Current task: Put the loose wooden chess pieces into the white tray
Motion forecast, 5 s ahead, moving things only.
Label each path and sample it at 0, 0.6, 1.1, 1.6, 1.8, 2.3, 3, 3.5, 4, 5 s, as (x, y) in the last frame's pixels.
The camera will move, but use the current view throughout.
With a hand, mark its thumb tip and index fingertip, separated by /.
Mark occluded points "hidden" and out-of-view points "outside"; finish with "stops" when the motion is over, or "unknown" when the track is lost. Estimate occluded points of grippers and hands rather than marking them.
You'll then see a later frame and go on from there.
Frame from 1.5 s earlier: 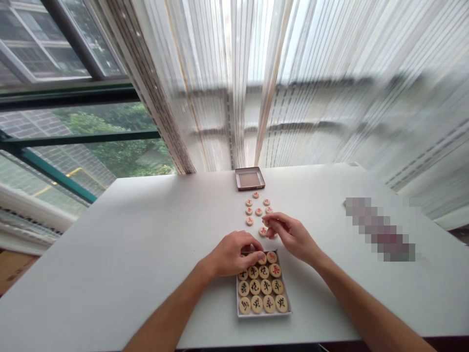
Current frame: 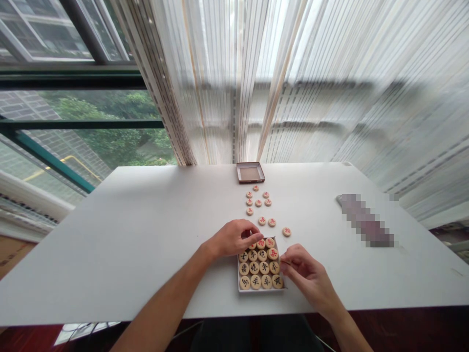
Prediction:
round wooden chess piece with red character: (283, 260) (283, 260) (281, 259) (274, 266) stops
right hand: (283, 264)/(281, 261) (285, 264)/(284, 260) (285, 263)/(280, 258) (277, 266)/(276, 266) (274, 266)/(274, 270) (277, 263)/(275, 264) (278, 264)/(269, 255) (278, 264)/(270, 255) (286, 243)/(279, 239) (264, 207)/(258, 202)

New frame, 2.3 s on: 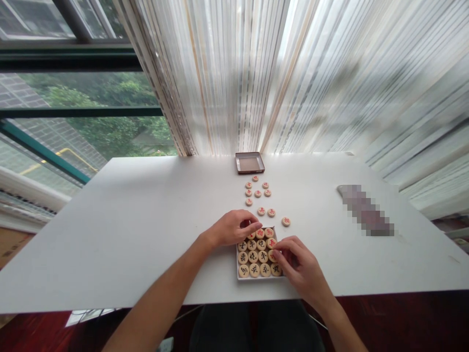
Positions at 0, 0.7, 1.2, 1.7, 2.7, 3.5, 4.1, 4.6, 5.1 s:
right hand: (276, 252)/(274, 253) (277, 253)/(268, 244) (277, 252)/(269, 245) (285, 232)/(279, 228) (263, 197)/(258, 193) (267, 202)/(262, 197) (262, 209)/(257, 204) (257, 214)/(261, 210) (258, 214)/(258, 211)

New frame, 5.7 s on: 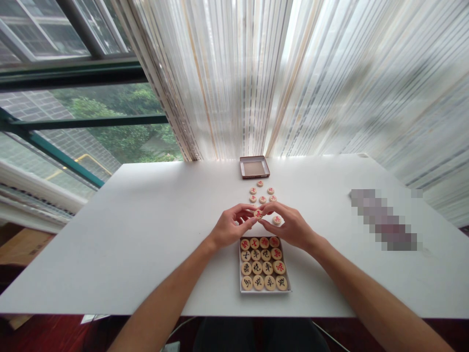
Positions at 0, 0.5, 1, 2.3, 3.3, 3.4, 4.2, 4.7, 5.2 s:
round wooden chess piece with red character: (259, 214) (258, 213) (257, 213) (262, 212) (268, 208) (272, 205) (294, 261) (292, 264) (286, 274)
left hand: (258, 220)/(258, 210) (257, 219)/(258, 209) (257, 220)/(258, 209) (255, 217)/(256, 212) (254, 214)/(256, 217) (254, 214)/(255, 217) (259, 227)/(257, 227) (260, 227)/(257, 228) (270, 243)/(270, 232)
right hand: (263, 221)/(263, 217) (262, 220)/(261, 214) (263, 221)/(261, 214) (266, 219)/(261, 209) (269, 213)/(265, 210) (272, 209)/(268, 205) (296, 266)/(292, 257) (295, 269)/(287, 264) (287, 276)/(288, 273)

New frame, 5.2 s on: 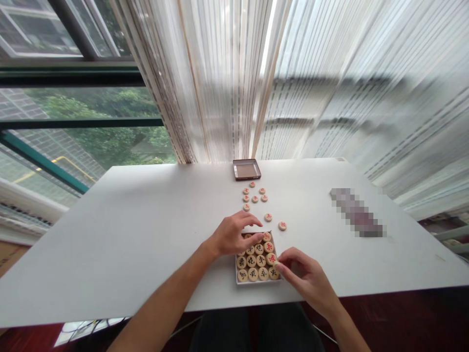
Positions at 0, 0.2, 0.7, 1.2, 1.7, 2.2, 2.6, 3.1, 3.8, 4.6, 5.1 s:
round wooden chess piece with red character: (264, 198) (264, 198) (264, 198) (264, 198) (264, 198) (264, 198) (264, 198) (264, 198) (264, 198) (265, 198) (257, 211)
left hand: (263, 237)/(262, 228) (260, 235)/(260, 228) (260, 234)/(259, 229) (260, 233)/(258, 228) (259, 232)/(258, 228) (259, 232)/(258, 229) (259, 232)/(257, 230) (259, 231)/(257, 230) (252, 219)/(252, 225) (248, 216)/(248, 224) (250, 213)/(250, 209)
right hand: (278, 266)/(279, 264) (276, 267)/(279, 271) (275, 268)/(276, 272) (276, 268)/(275, 270) (276, 268)/(277, 272) (284, 261)/(274, 257) (282, 264)/(270, 259) (282, 260)/(270, 248) (284, 206)/(279, 203) (265, 200)/(264, 198) (260, 217)/(256, 211)

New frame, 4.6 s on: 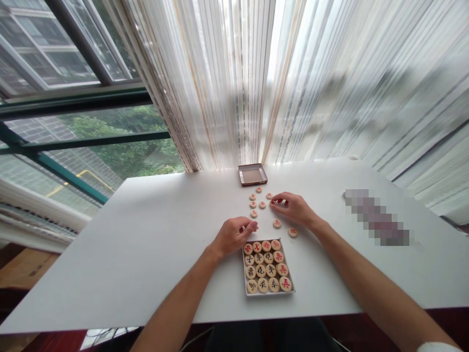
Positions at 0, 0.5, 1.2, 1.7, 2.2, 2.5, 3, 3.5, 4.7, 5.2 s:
round wooden chess piece with red character: (272, 203) (263, 219) (260, 221) (259, 221) (261, 221) (261, 222) (261, 222) (265, 221) (265, 222) (268, 226)
left hand: (255, 224)/(256, 231) (257, 220)/(257, 216) (258, 224)/(258, 218) (259, 227)/(259, 217) (259, 226)/(261, 216) (260, 227)/(260, 217) (259, 226)/(259, 217) (259, 225)/(261, 221) (260, 232)/(261, 232) (259, 229)/(261, 231)
right hand: (273, 205)/(272, 203) (267, 224)/(263, 218) (266, 228)/(259, 224) (266, 227)/(261, 222) (266, 228)/(261, 220) (265, 228)/(260, 218) (265, 227)/(258, 218) (268, 224)/(264, 223) (270, 226)/(268, 224) (269, 227)/(271, 228)

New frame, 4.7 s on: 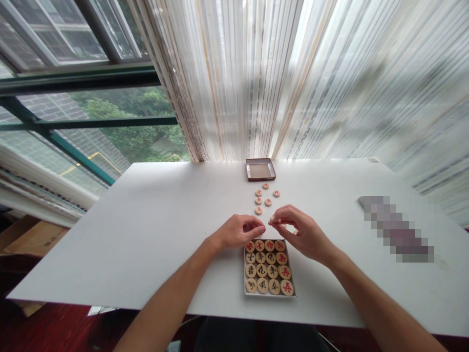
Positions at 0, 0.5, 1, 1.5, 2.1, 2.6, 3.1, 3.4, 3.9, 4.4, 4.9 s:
round wooden chess piece with red character: (272, 221) (275, 225) (280, 252) (278, 268) (273, 280) (274, 284) stops
round wooden chess piece with red character: (282, 224) (282, 224) (282, 224) (282, 224) (282, 224) (282, 224) (282, 224) (282, 224) (282, 223) (278, 217) (269, 223)
right hand: (277, 225)/(274, 223) (275, 227)/(277, 228) (285, 260)/(282, 253) (280, 269)/(282, 270) (273, 280)/(275, 285) (274, 283)/(274, 287) (289, 253)/(283, 251) (286, 213)/(284, 213) (282, 228)/(278, 224) (280, 222)/(276, 220) (269, 228)/(268, 226)

